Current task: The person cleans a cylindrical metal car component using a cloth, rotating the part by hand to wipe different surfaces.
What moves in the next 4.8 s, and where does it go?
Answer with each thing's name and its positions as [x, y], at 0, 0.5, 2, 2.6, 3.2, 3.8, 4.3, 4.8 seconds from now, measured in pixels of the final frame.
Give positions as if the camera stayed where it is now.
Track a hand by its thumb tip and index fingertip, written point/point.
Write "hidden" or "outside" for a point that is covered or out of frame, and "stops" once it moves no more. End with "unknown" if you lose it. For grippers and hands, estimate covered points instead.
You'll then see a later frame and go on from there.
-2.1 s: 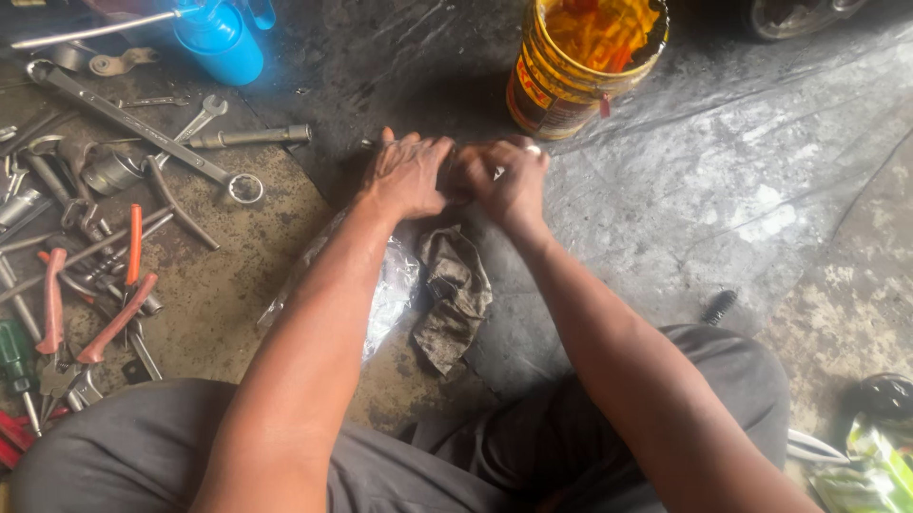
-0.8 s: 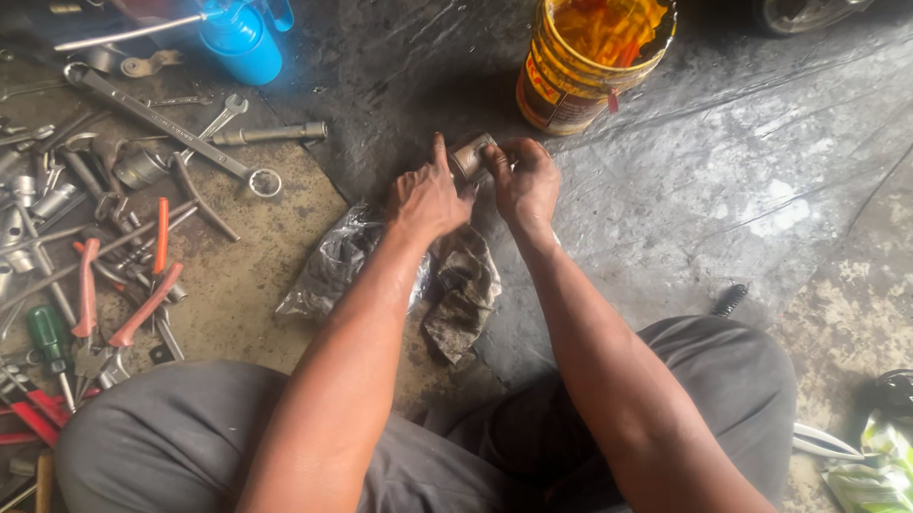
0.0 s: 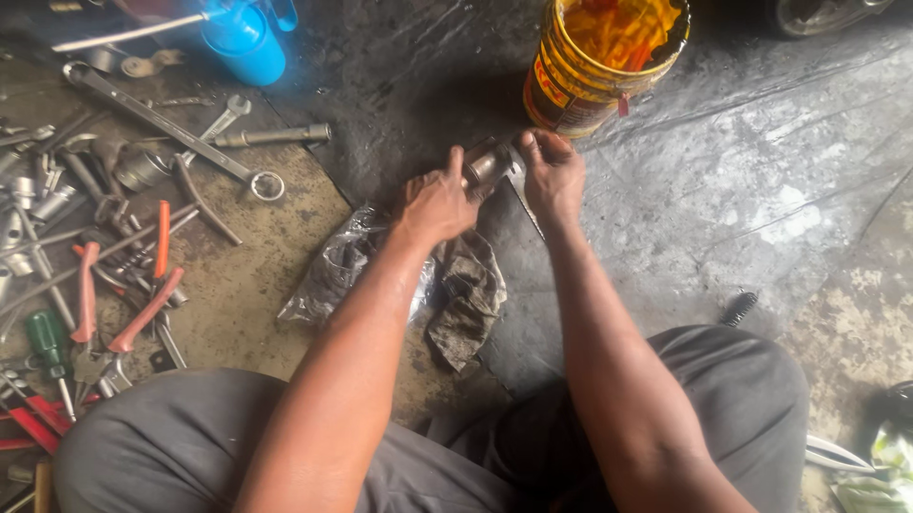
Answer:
left hand: [485, 192]/[450, 141] [463, 188]/[452, 147] [461, 193]/[453, 151] [458, 193]/[453, 145] [462, 183]/[451, 141] stops
right hand: [516, 134]/[518, 131] [495, 144]/[502, 141] [502, 155]/[499, 159] [491, 150]/[501, 147] [497, 154]/[509, 155] [496, 144]/[504, 145] [504, 158]/[506, 153] [493, 153]/[502, 155]

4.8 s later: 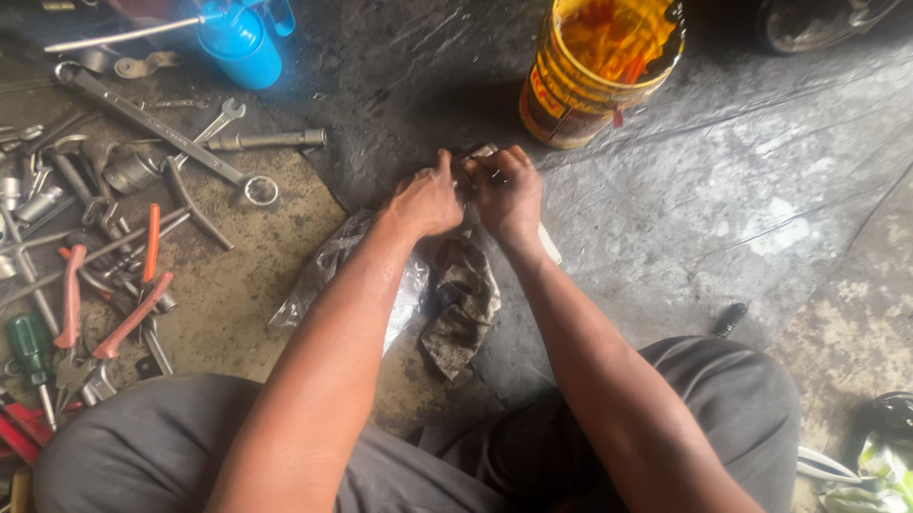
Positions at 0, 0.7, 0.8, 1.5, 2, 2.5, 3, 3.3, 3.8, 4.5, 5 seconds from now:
cylindrical metal car component: [468, 168] [473, 165] [475, 167] [474, 158] [469, 160] [465, 167] [470, 161] [450, 159] [456, 178] [460, 173] [468, 181]
left hand: [454, 193]/[434, 146] [458, 194]/[433, 144] [458, 200]/[433, 147] [462, 192]/[429, 143] [460, 192]/[424, 148] [457, 206]/[447, 187] [443, 195]/[432, 143] [451, 189]/[438, 153] [436, 196]/[433, 148] [434, 204]/[436, 154] [441, 197]/[443, 161]
right hand: [483, 161]/[492, 163] [488, 157]/[501, 170] [483, 154]/[498, 169] [479, 159]/[495, 169] [478, 155]/[495, 169] [479, 159]/[495, 173] [470, 151]/[483, 155] [459, 134]/[465, 129] [458, 165]/[466, 168] [472, 134]/[480, 141] [473, 158]/[486, 166]

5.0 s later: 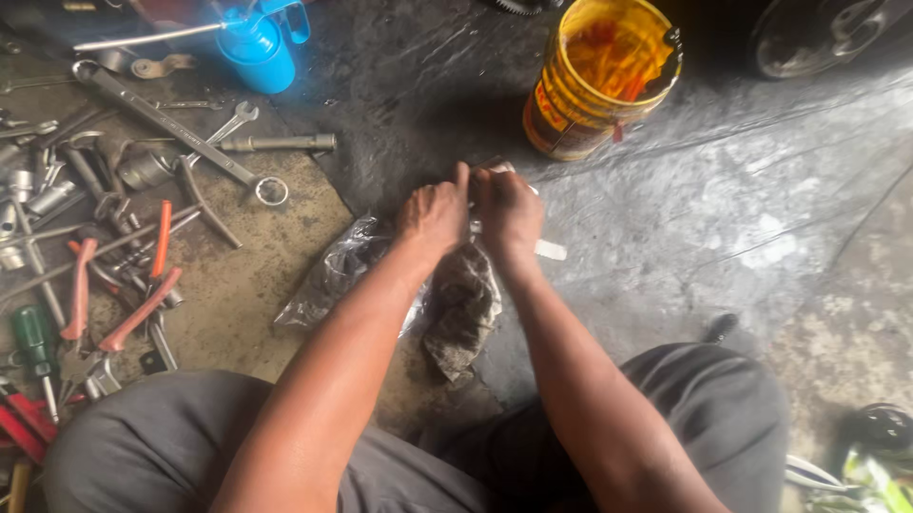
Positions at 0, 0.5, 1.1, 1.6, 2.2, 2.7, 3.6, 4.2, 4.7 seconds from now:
left hand: [450, 199]/[453, 165] [455, 193]/[456, 154] [455, 191]/[453, 153] [448, 218]/[451, 167] [471, 204]/[472, 168] [463, 200]/[456, 165] [458, 200]/[449, 150] [458, 202]/[449, 147] [467, 205]/[446, 150]
right hand: [484, 163]/[495, 171] [496, 150]/[501, 159] [492, 162]/[489, 162] [504, 170]/[504, 170] [517, 172]/[516, 167] [515, 165]/[517, 161] [505, 164]/[505, 161] [504, 161]/[506, 153] [501, 176]/[499, 163]

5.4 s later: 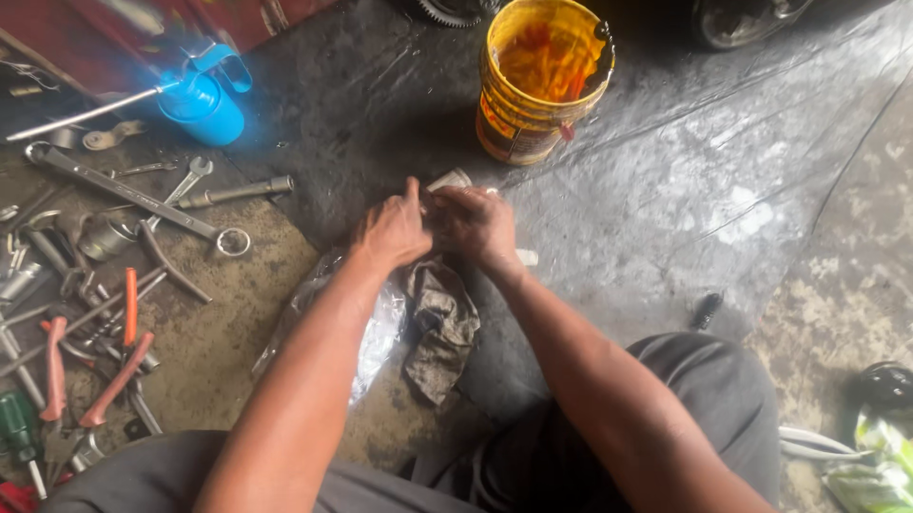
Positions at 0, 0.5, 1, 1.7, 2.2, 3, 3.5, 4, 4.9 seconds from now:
cylindrical metal car component: [444, 192] [446, 203] [429, 205] [417, 206] [420, 202] [433, 207] [442, 202] [429, 219] [430, 184]
dirty beige cloth: [441, 329] [441, 329] [441, 329] [441, 329] [441, 329] [441, 329] [441, 329] [437, 329] [467, 201]
left hand: [433, 233]/[406, 181] [444, 234]/[406, 187] [415, 239]/[407, 189] [413, 227]/[407, 183] [414, 243]/[404, 191] [416, 238]/[403, 184] [418, 236]/[404, 183] [413, 244]/[404, 191] [413, 196]/[415, 151]
right hand: [450, 202]/[449, 192] [485, 184]/[500, 177] [436, 181]/[446, 182] [423, 179]/[435, 181] [428, 172]/[442, 176] [454, 178]/[463, 185] [443, 206]/[454, 207] [450, 184]/[459, 192] [492, 210]/[472, 164]

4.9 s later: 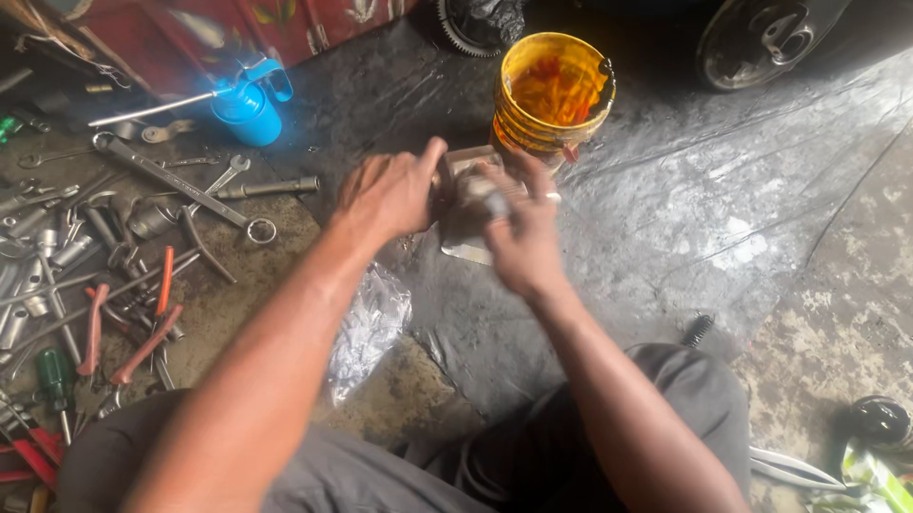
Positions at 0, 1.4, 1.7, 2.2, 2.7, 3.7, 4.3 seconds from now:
cylindrical metal car component: [445, 185] [434, 185] [450, 204] [447, 182] [440, 185] [456, 212] [450, 207]
dirty beige cloth: [478, 202] [523, 159] [484, 216] [494, 158] [482, 193] [405, 394] [405, 394]
left hand: [429, 196]/[433, 154] [412, 197]/[424, 144] [416, 196]/[455, 158] [422, 193]/[450, 134] [425, 194]/[452, 137] [443, 241]/[425, 189] [435, 241]/[423, 193]
right hand: [501, 212]/[484, 168] [475, 202]/[468, 172] [495, 151]/[495, 155] [477, 172]/[476, 154] [501, 159]/[504, 137] [501, 194]/[501, 183] [472, 183]/[482, 197]

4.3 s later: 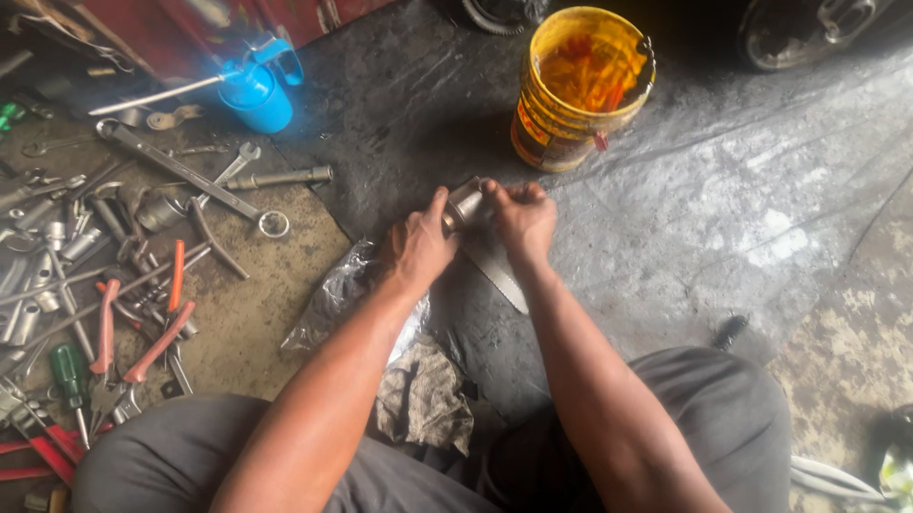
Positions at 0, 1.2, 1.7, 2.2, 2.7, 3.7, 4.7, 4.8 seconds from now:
right hand: [490, 182]/[499, 197] [476, 198]/[485, 205] [460, 200]/[469, 200] [461, 204]/[475, 203] [461, 203]/[472, 202] [500, 181]/[506, 180] [473, 192]/[480, 191] [457, 211]/[462, 205]

